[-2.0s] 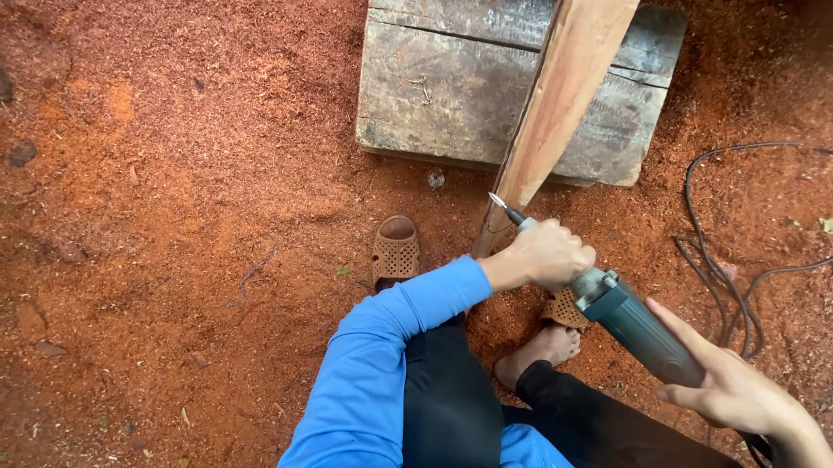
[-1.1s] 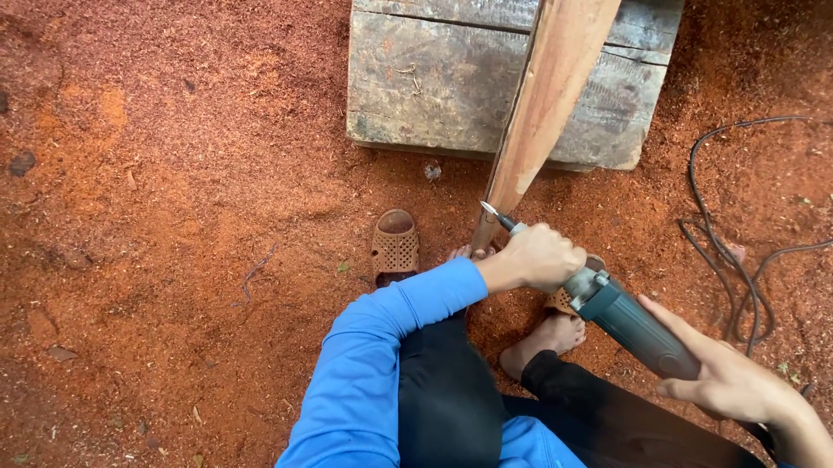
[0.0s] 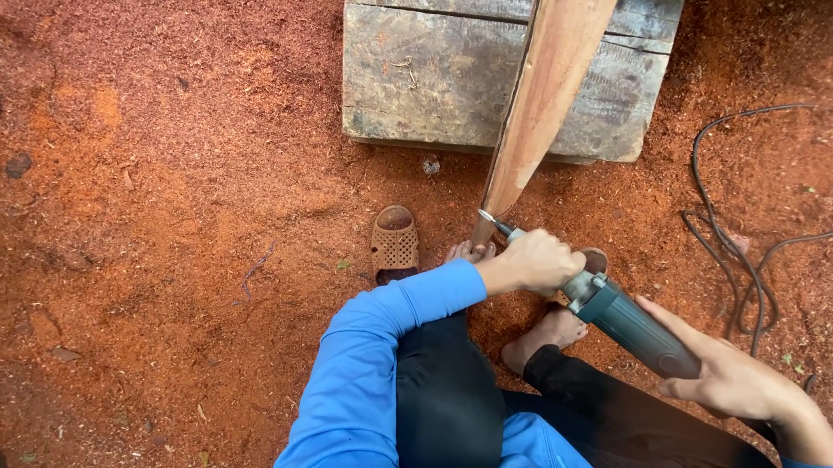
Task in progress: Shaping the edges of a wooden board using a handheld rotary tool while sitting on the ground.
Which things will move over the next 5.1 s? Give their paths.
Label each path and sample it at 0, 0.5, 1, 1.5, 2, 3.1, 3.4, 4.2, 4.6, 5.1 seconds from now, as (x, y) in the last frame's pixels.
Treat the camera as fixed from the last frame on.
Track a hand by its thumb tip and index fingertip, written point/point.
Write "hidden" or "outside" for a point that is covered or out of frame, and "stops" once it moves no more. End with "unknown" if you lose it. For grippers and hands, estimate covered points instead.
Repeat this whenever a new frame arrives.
green corded rotary grinder: (596, 300) (597, 301) (596, 302) (597, 295) (596, 299) (605, 282) stops
left hand: (552, 277)/(560, 265) (554, 283)/(558, 269) (555, 286)/(557, 269) (559, 264)/(562, 257) (557, 274)/(560, 264) (566, 252)/(566, 247) (564, 254)/(565, 249) stops
right hand: (672, 393)/(641, 301) (681, 390)/(641, 299) (683, 390)/(637, 299) (674, 383)/(643, 292) (676, 391)/(640, 298) (687, 376)/(650, 280) (685, 377)/(648, 281) stops

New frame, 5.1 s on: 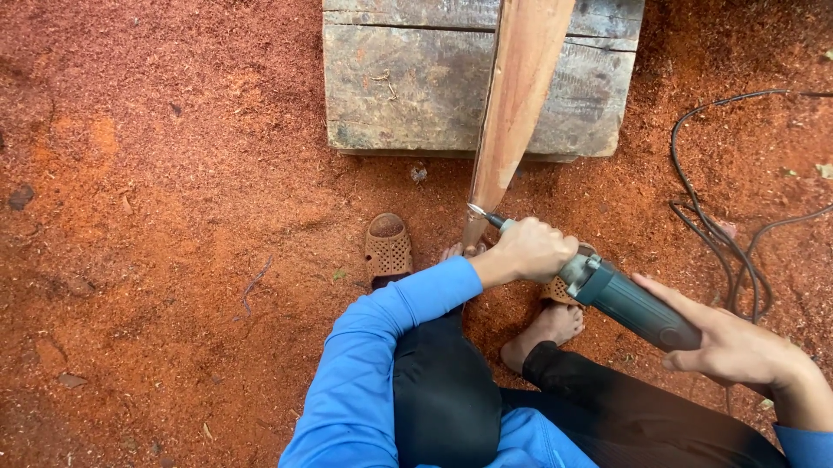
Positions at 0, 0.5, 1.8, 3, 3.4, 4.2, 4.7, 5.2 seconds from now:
green corded rotary grinder: (594, 282) (592, 283) (588, 286) (610, 233) (619, 224) (616, 229) (612, 236) (611, 235)
left hand: (553, 256)/(554, 250) (550, 260)/(553, 251) (543, 269)/(548, 257) (566, 201)/(567, 197) (577, 188)/(577, 185) (576, 196)/(578, 193) (571, 206)/(573, 202) (569, 207)/(571, 202)
right hand: (685, 365)/(636, 278) (686, 365)/(634, 277) (680, 366)/(631, 282) (685, 321)/(664, 230) (696, 312)/(673, 223) (696, 315)/(674, 227) (697, 318)/(668, 234) (703, 319)/(665, 231)

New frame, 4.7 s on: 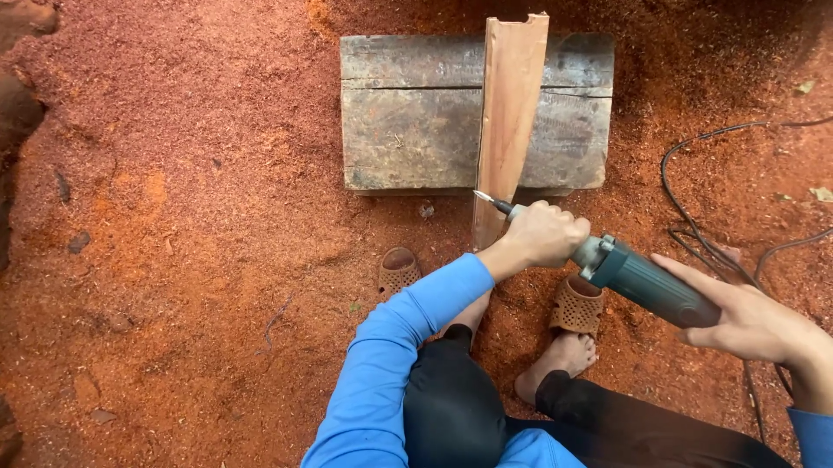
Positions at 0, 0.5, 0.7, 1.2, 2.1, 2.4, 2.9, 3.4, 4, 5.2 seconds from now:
green corded rotary grinder: (607, 264) (606, 263) (605, 265) (604, 265) (603, 274) (599, 278) (608, 202) (619, 175) (623, 177) (626, 173)
left hand: (565, 239)/(567, 236) (564, 241)/(564, 236) (562, 242)/(564, 236) (559, 244)/(562, 238) (562, 256)/(560, 250) (553, 264)/(558, 257) (586, 156)/(576, 153) (596, 117)/(588, 122) (598, 124)/(589, 126) (588, 126)/(583, 128)
right hand: (702, 340)/(660, 259) (707, 339)/(657, 256) (703, 338)/(656, 258) (703, 339)/(656, 258) (702, 342)/(653, 265) (702, 344)/(651, 271) (681, 301)/(676, 218) (691, 286)/(689, 201) (697, 288)/(697, 203) (706, 284)/(701, 189)

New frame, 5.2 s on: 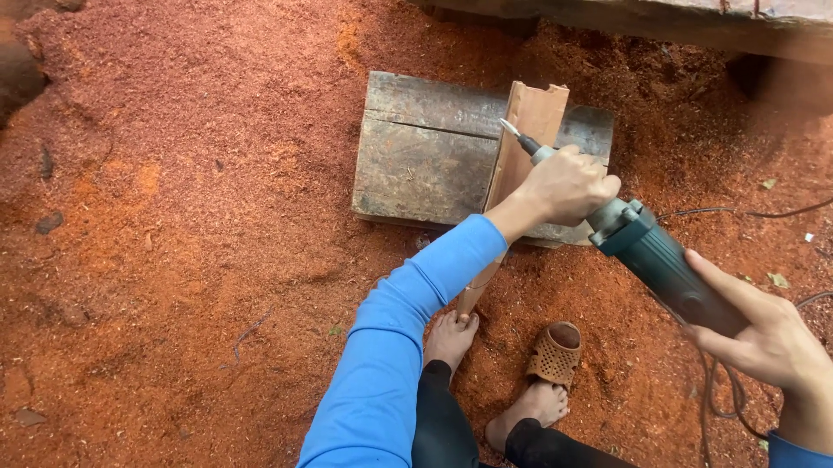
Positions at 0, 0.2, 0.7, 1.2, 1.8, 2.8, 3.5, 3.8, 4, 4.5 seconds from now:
green corded rotary grinder: (629, 231) (628, 233) (628, 238) (629, 242) (635, 229) (632, 239) (630, 242) (628, 247) stops
left hand: (597, 187)/(593, 188) (599, 190)/(595, 191) (600, 195)/(593, 196) (600, 201)/(593, 203) (600, 185)/(594, 186) (600, 198)/(593, 199) (594, 201)/(590, 204) (592, 207)/(588, 209) (589, 209)/(587, 210) (582, 217)/(583, 215)
right hand: (700, 341)/(695, 252) (698, 342)/(696, 255) (708, 345)/(700, 260) (713, 346)/(702, 262) (712, 336)/(708, 249) (723, 339)/(704, 254) (725, 338)/(700, 255) (731, 339)/(697, 256) stops

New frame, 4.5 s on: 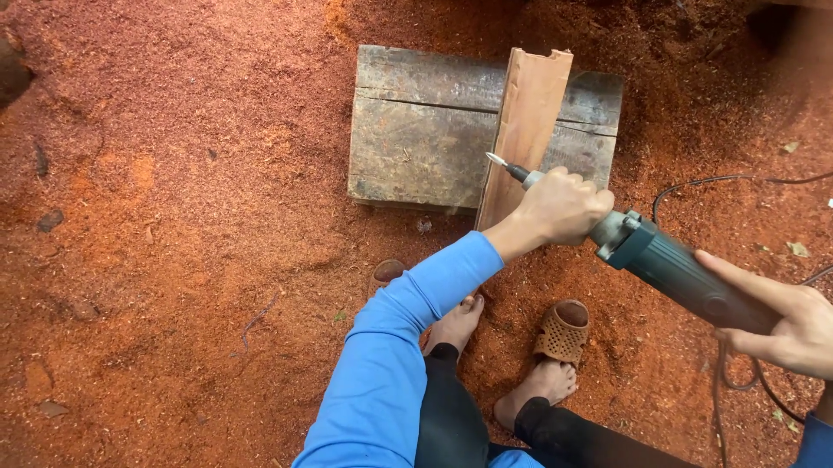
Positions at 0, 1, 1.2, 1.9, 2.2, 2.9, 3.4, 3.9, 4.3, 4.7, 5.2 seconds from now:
green corded rotary grinder: (630, 243) (624, 258) (622, 260) (609, 276) (623, 241) (635, 195) (638, 192) (639, 192) (640, 201) stops
left hand: (587, 208)/(587, 206) (583, 225)/(581, 223) (580, 229)/(580, 226) (566, 254)/(567, 248) (584, 202)/(578, 203) (606, 148)/(602, 151) (612, 142)/(609, 142) (615, 139)/(608, 142) (615, 152)/(607, 154) (609, 146)/(603, 149) (608, 150)/(602, 155)
right hand: (737, 337)/(700, 249) (727, 351)/(693, 266) (731, 355)/(692, 269) (717, 360)/(674, 278) (730, 337)/(693, 250) (707, 307)/(704, 217) (705, 308)/(707, 217) (706, 305)/(712, 217) (713, 313)/(714, 225) (717, 309)/(712, 218) (720, 313)/(715, 224)

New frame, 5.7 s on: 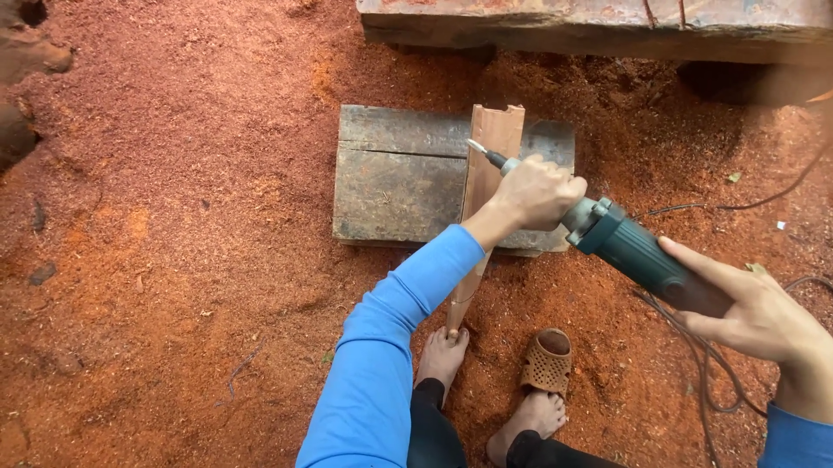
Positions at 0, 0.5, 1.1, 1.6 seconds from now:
green corded rotary grinder: (597, 227) (595, 233) (593, 244) (592, 262)
left hand: (565, 187)/(560, 192) (562, 200)/(555, 203) (556, 216)/(554, 214) (556, 234)/(552, 232)
right hand: (694, 326)/(667, 242) (699, 325)/(664, 243) (705, 330)/(662, 248) (709, 343)/(658, 261)

